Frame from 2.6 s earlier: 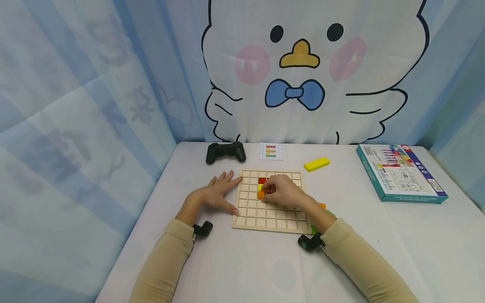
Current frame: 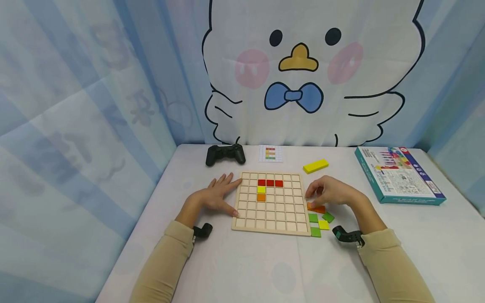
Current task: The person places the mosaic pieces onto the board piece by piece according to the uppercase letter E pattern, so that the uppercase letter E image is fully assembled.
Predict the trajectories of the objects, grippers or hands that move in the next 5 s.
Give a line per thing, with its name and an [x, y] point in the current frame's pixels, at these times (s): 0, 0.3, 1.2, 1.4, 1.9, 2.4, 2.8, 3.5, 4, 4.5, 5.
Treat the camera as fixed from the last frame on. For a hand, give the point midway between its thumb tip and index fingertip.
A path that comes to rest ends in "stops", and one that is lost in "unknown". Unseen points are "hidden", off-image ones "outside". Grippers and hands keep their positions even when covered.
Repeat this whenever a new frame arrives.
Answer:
orange square tile: [311, 206] [311, 206] [313, 192] [313, 189] [303, 180] [291, 183] [282, 185] [272, 191] [271, 197] stops
right hand: [309, 201] [309, 204] [312, 190] [312, 184] [304, 178] [293, 183] [284, 185] [273, 192] [272, 198] [272, 199] [273, 192]

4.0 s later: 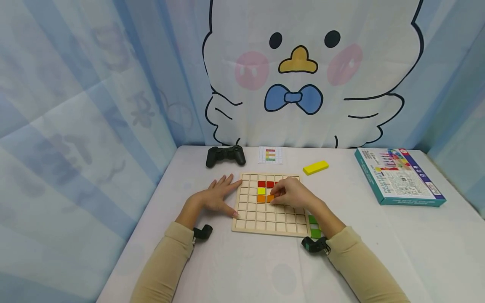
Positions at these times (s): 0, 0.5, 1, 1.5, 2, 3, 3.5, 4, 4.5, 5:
orange square tile: [320, 210] [320, 210] [320, 210] [320, 210] [320, 210] [320, 210] [319, 210] [319, 209] [317, 205] [308, 190]
right hand: [272, 199] [272, 200] [273, 194] [283, 182] [297, 184] [315, 203] [318, 209] [317, 208] [315, 205] [309, 189]

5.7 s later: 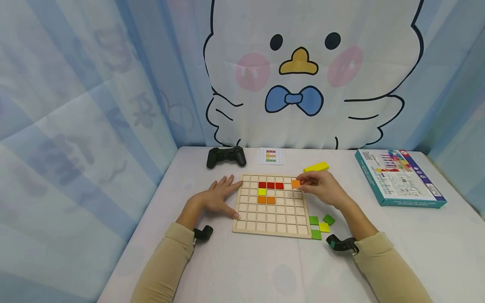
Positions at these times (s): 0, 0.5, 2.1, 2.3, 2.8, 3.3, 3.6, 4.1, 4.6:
orange square tile: [296, 184] [288, 189] [280, 201] stops
yellow square tile: [324, 227] [324, 227] [324, 227] [324, 227] [323, 227] [322, 224] [322, 221] [319, 211] [305, 194]
right hand: [298, 184] [290, 189] [303, 201] [316, 212] [322, 224] [322, 222] [322, 220] [318, 208] [304, 191]

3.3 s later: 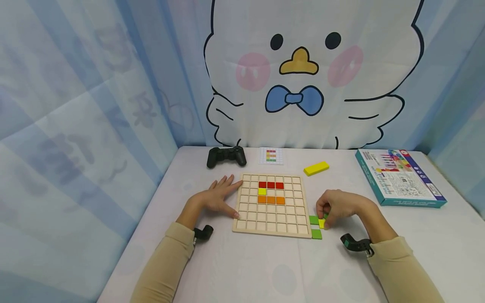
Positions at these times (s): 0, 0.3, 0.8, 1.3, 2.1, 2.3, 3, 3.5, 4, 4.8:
yellow square tile: [322, 224] [322, 220] [319, 210] [305, 194] [280, 189] [273, 189] [263, 200] [261, 207] stops
right hand: [322, 222] [322, 220] [318, 208] [304, 191] [282, 190] [275, 190] [265, 202] [262, 206] [261, 207] [279, 197]

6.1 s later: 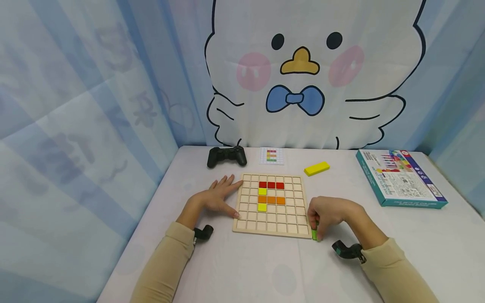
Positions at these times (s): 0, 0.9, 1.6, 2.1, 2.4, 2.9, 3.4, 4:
green square tile: [314, 235] [312, 225] [299, 201] [287, 193] [278, 190] [269, 199] [262, 210] [261, 216]
right hand: [316, 233] [315, 224] [299, 202] [287, 193] [280, 191] [270, 201] [263, 212] [262, 217]

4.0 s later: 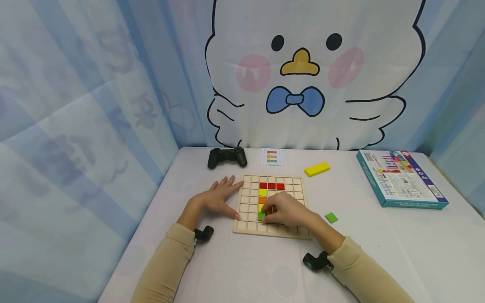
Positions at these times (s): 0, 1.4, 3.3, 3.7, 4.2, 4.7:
green square tile: [315, 221] [315, 221] [314, 221] [314, 216] [315, 208] [314, 202]
right hand: [262, 217] [279, 198] [315, 219] [315, 216] [315, 208] [312, 201]

